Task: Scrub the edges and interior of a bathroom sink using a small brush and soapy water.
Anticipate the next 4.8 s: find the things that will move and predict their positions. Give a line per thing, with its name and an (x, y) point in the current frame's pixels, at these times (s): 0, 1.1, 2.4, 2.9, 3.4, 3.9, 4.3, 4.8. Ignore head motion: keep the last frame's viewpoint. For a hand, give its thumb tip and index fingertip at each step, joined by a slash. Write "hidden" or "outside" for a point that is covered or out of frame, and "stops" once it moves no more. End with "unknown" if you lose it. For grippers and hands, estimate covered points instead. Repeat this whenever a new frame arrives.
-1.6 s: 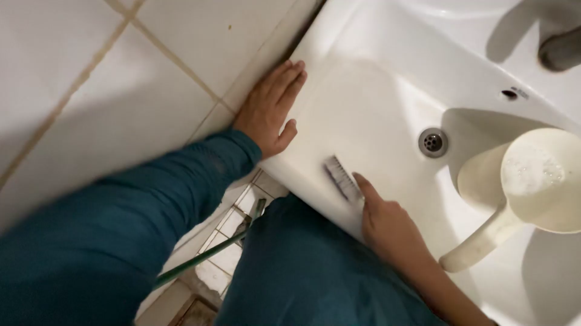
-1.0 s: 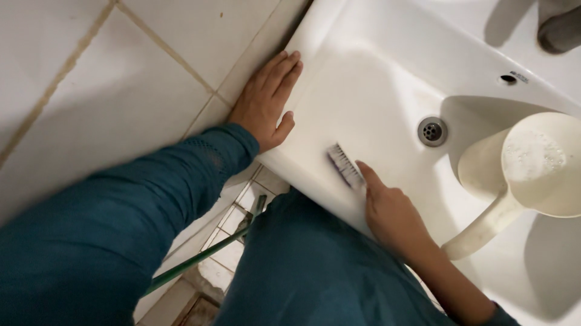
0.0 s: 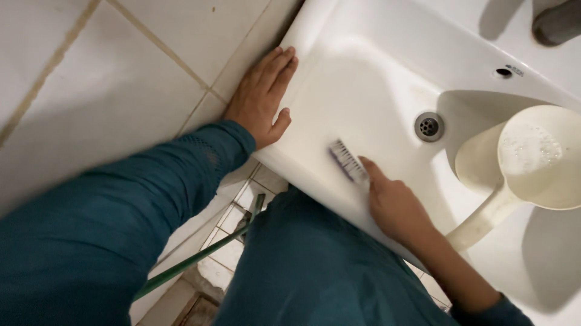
small white scrub brush: (350, 163) (358, 165) (390, 180) (428, 207) (448, 211) (386, 187) (361, 170) (342, 177)
cream plastic water dipper: (524, 165) (524, 165) (524, 165) (520, 177) (515, 172) stops
right hand: (373, 181)/(364, 156) (377, 181)/(368, 159) (404, 220)/(419, 185) (446, 245)/(459, 214) (462, 252)/(472, 223) (402, 221)/(402, 194) (383, 185)/(371, 163) (364, 194)/(354, 168)

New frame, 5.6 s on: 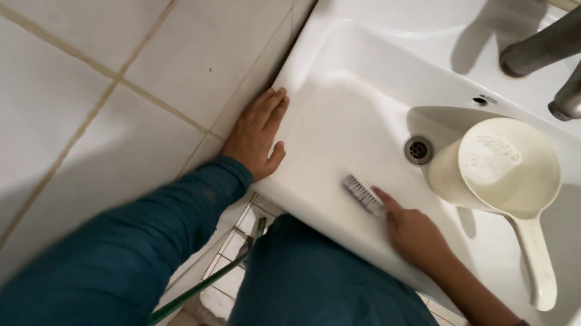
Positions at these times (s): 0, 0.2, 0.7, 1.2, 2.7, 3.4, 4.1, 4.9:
small white scrub brush: (365, 196) (359, 183) (359, 185) (362, 188) (340, 183) (332, 189) (336, 193) (367, 180)
right hand: (387, 210)/(378, 187) (382, 196)/(372, 174) (388, 200)/(367, 174) (384, 201)/(369, 177) (360, 194)/(349, 171) (356, 202)/(339, 173) (363, 209)/(343, 178) (390, 199)/(376, 169)

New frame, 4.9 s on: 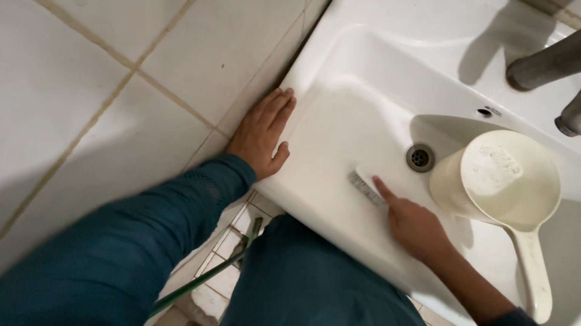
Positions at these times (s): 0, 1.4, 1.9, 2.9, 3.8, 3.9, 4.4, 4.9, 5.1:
small white scrub brush: (368, 187) (352, 186) (368, 183) (360, 189) (336, 190) (340, 198) (346, 184) (372, 186) (342, 188)
right hand: (390, 207)/(378, 176) (376, 208)/(360, 175) (388, 205)/(375, 174) (385, 207)/(367, 175) (362, 205)/(341, 173) (368, 212)/(346, 179) (371, 201)/(353, 168) (393, 200)/(379, 171) (365, 205)/(350, 174)

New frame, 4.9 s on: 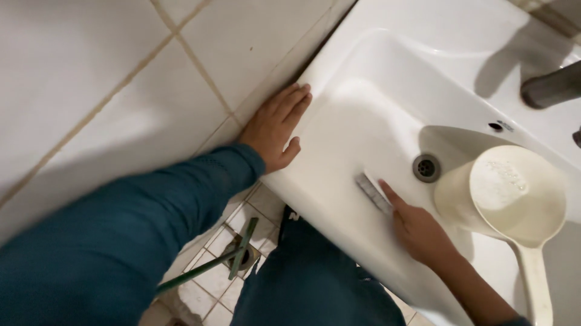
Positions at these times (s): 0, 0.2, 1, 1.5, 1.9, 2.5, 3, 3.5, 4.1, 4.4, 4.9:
small white scrub brush: (375, 193) (345, 192) (352, 202) (336, 189) (366, 187) (367, 188) (372, 195) (356, 198) (356, 196) (367, 185) (369, 189)
right hand: (395, 208)/(384, 179) (368, 210)/(355, 178) (375, 219)/(360, 186) (359, 213)/(346, 176) (384, 206)/(375, 175) (386, 210)/(375, 175) (391, 215)/(381, 183) (369, 212)/(354, 181) (379, 214)/(365, 182) (375, 202)/(367, 175) (366, 208)/(350, 174)

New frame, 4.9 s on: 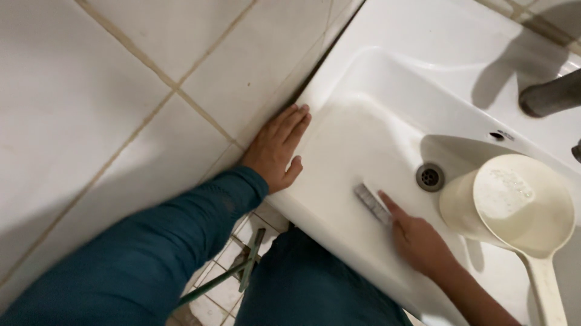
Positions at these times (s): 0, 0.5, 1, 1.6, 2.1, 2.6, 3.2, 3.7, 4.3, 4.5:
small white scrub brush: (374, 204) (362, 207) (350, 214) (346, 207) (354, 203) (368, 204) (373, 205) (360, 216) (373, 204) (392, 193)
right hand: (372, 223)/(354, 189) (385, 225)/(370, 193) (376, 230)/(359, 195) (364, 226)/(354, 194) (371, 217)/(366, 190) (383, 221)/(380, 195) (389, 219)/(382, 193) (378, 233)/(369, 202) (396, 224)/(378, 194) (411, 218)/(402, 195)

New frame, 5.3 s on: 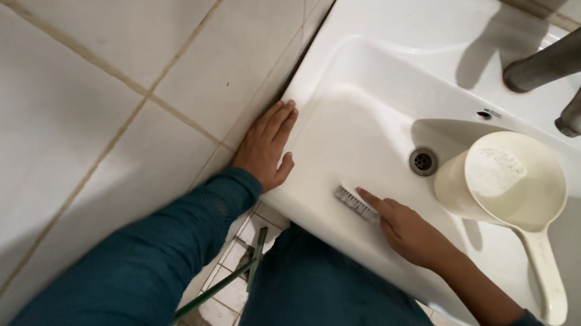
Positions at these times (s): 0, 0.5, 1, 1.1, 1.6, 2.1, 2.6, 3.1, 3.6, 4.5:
small white scrub brush: (358, 202) (340, 217) (333, 209) (339, 216) (333, 209) (343, 199) (356, 205) (360, 215) (337, 219) (357, 205)
right hand: (381, 216)/(356, 185) (358, 225)/(339, 193) (348, 219)/(334, 188) (355, 228)/(339, 193) (346, 220)/(332, 188) (356, 207)/(347, 181) (370, 214)/(361, 187) (372, 225)/(366, 199) (353, 232)/(338, 196) (370, 216)/(364, 188)

